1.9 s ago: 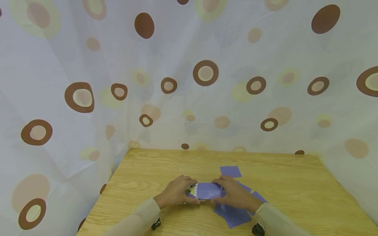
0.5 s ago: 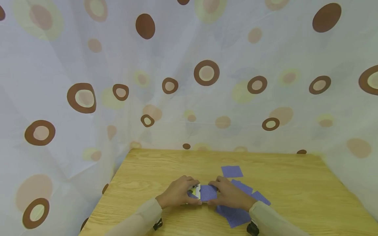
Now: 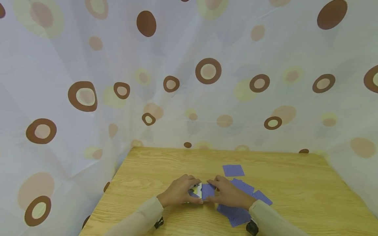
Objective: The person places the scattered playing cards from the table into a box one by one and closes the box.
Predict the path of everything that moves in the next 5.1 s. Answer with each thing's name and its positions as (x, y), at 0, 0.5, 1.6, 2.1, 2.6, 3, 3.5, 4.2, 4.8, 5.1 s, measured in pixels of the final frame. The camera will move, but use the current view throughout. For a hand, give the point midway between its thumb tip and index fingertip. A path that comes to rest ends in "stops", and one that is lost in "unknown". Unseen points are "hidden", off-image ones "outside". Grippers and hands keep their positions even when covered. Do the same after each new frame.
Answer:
blue-backed playing card: (225, 209) (225, 209) (225, 209) (225, 209) (225, 209) (225, 209) (227, 205) (228, 206) (231, 202) (233, 200)
right hand: (210, 186) (211, 188) (210, 186) (226, 190) (236, 199) (234, 199) (231, 200) (232, 204) (232, 199) (236, 199)

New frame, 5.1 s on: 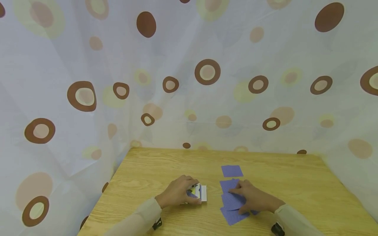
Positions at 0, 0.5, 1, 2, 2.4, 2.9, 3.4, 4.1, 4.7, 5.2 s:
blue-backed playing card: (232, 201) (232, 197) (231, 195) (228, 191) (226, 190) (224, 189) (222, 189) (218, 188) (215, 189) (212, 192)
right hand: (235, 199) (233, 195) (234, 191) (231, 188) (229, 188) (227, 187) (225, 186) (221, 186) (217, 186) (214, 189)

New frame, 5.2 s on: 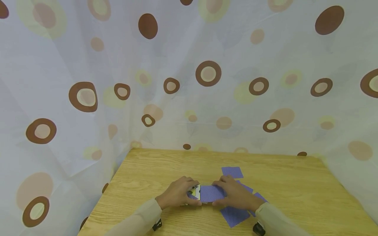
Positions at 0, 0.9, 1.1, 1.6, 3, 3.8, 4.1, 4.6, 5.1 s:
right hand: (215, 190) (208, 191) (206, 191) (208, 188) (212, 186) (242, 191) (242, 188) (237, 184) (236, 186)

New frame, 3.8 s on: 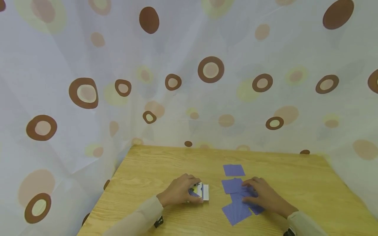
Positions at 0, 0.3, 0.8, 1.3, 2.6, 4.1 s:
right hand: (244, 189) (244, 187) (238, 182) (237, 184) (239, 183) (234, 183)

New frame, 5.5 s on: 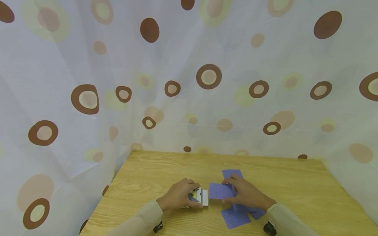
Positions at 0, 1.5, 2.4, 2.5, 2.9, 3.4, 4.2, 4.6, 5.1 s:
blue-backed playing card: (221, 191) (214, 196) (213, 195) (213, 194) (212, 195) (210, 196) (206, 195) hidden hidden
right hand: (225, 189) (217, 193) (217, 192) (217, 192) (216, 192) (210, 194) (209, 191) (211, 192) (223, 190)

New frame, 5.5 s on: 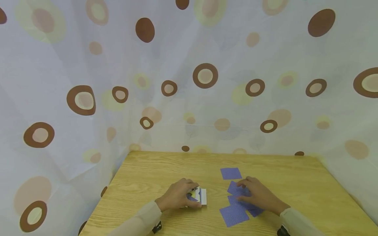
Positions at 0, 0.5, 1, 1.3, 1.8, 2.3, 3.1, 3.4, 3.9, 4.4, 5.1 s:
blue-backed playing card: (258, 198) (258, 198) (260, 202) (261, 203) (264, 207) (262, 198) (260, 198) (261, 199) (262, 193) (257, 193) (250, 193)
right hand: (239, 189) (250, 193) (258, 201) (261, 203) (267, 203) (263, 195) (263, 196) (263, 197) (263, 192) (259, 192) (252, 193)

